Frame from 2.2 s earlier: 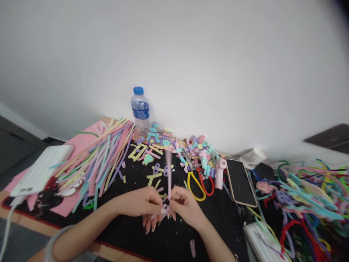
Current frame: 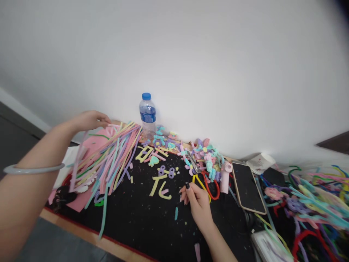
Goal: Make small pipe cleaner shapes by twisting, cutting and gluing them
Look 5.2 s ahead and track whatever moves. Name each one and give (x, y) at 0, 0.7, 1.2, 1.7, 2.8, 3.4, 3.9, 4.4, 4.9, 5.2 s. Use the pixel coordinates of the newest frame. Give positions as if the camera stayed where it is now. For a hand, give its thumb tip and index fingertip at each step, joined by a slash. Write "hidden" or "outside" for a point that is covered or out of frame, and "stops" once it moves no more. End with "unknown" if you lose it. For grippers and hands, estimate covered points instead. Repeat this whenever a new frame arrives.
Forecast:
light pink pipe cleaner: (82, 144) (101, 150) stops
green pipe cleaner: (98, 135) (91, 117) (84, 103) (167, 188) (189, 195) (188, 198) (192, 195) (190, 193) (190, 193) (193, 194)
left hand: (108, 126)/(110, 127) (112, 131)/(108, 132) (78, 96)/(85, 98) (156, 158)/(156, 170) (175, 173)/(169, 184) (179, 194)/(173, 203) (181, 209)/(171, 212) (179, 215)/(168, 220) (180, 207)/(169, 206) (176, 210)/(167, 208)
right hand: (187, 185)/(180, 194) (186, 186)/(179, 194) (186, 185)/(180, 195) (178, 207)/(174, 192) (181, 197)/(184, 201) (186, 193)/(188, 196) (181, 200)/(187, 202) (177, 201)/(178, 199) (179, 199)/(179, 198) (181, 197)/(181, 197)

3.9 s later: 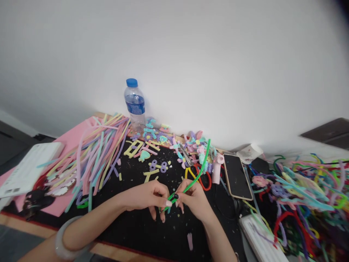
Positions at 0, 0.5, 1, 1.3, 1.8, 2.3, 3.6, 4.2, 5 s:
left hand: (173, 205)/(163, 208) (171, 210)/(160, 216) (172, 203)/(161, 202) (169, 206)/(159, 204) (170, 208)/(164, 203) (168, 193)/(170, 193) (176, 209)/(168, 206) (174, 187)/(167, 182) (171, 181)/(171, 174)
right hand: (174, 196)/(180, 196) (170, 197)/(171, 194) (172, 195)/(171, 193) (174, 192)/(173, 192) (171, 197)/(173, 198) (180, 185)/(182, 189) (174, 191)/(177, 193) (177, 186)/(179, 193) (177, 185)/(178, 196)

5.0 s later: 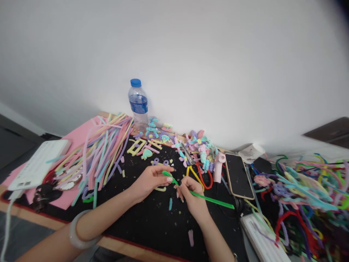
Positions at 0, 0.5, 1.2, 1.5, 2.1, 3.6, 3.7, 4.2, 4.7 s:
green pipe cleaner: (188, 191) (188, 190) (180, 189) (182, 186) (177, 193) (184, 186) (184, 186) (170, 172) (168, 161)
left hand: (173, 178)/(172, 172) (172, 172)/(170, 182) (176, 177)/(171, 186) (178, 183)/(166, 190) (176, 216)/(164, 220) (174, 188)/(170, 196) (174, 189)/(169, 196) (168, 175)/(164, 185) (164, 163)/(158, 170)
right hand: (179, 182)/(180, 193) (179, 184)/(181, 196) (174, 187)/(175, 202) (181, 182)/(181, 199) (174, 192)/(180, 208) (184, 179)/(188, 194) (183, 179)/(188, 194) (196, 178)/(197, 168) (199, 184)/(202, 182)

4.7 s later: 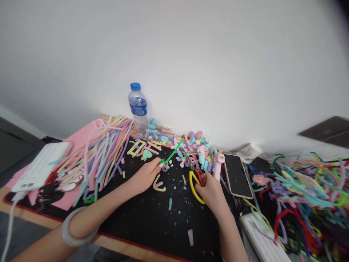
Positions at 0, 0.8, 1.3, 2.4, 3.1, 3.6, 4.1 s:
green pipe cleaner: (167, 161) (175, 159) (176, 162) (179, 160) (175, 163) (174, 173) (170, 164)
scissors with red and yellow handles: (194, 173) (187, 182) (188, 185) (190, 183) (193, 179) (188, 172) (191, 176)
left hand: (163, 164)/(158, 171) (169, 160)/(164, 167) (172, 161)/(168, 171) (176, 161)/(169, 171) (174, 162)/(170, 172) (175, 172)/(172, 174) (173, 164)/(166, 167)
right hand: (198, 184)/(201, 182) (187, 189)/(194, 188) (185, 191)/(193, 192) (185, 190)/(194, 193) (187, 184)/(193, 191) (195, 175)/(195, 169) (195, 183)/(197, 180)

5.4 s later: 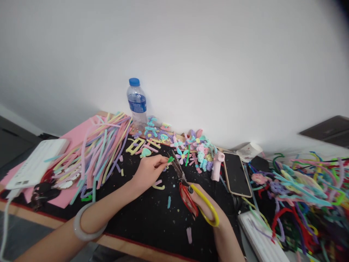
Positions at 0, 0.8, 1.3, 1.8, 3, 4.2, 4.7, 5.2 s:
green pipe cleaner: (171, 159) (172, 159) (170, 161) (168, 161) (175, 176) (174, 184) (174, 182) (180, 177)
scissors with red and yellow handles: (187, 186) (187, 187) (186, 187) (195, 178) (190, 167) stops
left hand: (168, 163)/(168, 166) (166, 163)/(169, 163) (168, 163)/(168, 166) (167, 163)/(165, 166) (177, 171)/(171, 174) (177, 183)/(174, 184) (176, 178)/(172, 186) (174, 176)/(175, 173)
right hand: (188, 190)/(184, 198) (195, 200)/(180, 200) (185, 193)/(185, 200) (190, 177)/(193, 190) (184, 180)/(186, 189) (184, 182)/(183, 188) (183, 183)/(183, 191) (195, 176)/(193, 181)

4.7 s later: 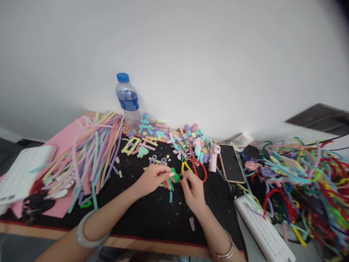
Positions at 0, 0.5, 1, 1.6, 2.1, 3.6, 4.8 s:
green pipe cleaner: (174, 178) (180, 172) (178, 186) (174, 178) (172, 174) (174, 182) (172, 182)
left hand: (176, 175)/(173, 182) (174, 173)/(174, 169) (173, 171)/(172, 168) (174, 176)/(178, 175) (168, 162)/(176, 174) (176, 180)/(170, 188) (172, 180)/(175, 187)
right hand: (183, 177)/(184, 186) (194, 170)/(193, 175) (188, 176)/(187, 181) (186, 171)/(188, 179) (186, 174)/(185, 180) (180, 179)/(177, 177) (183, 179)/(185, 183)

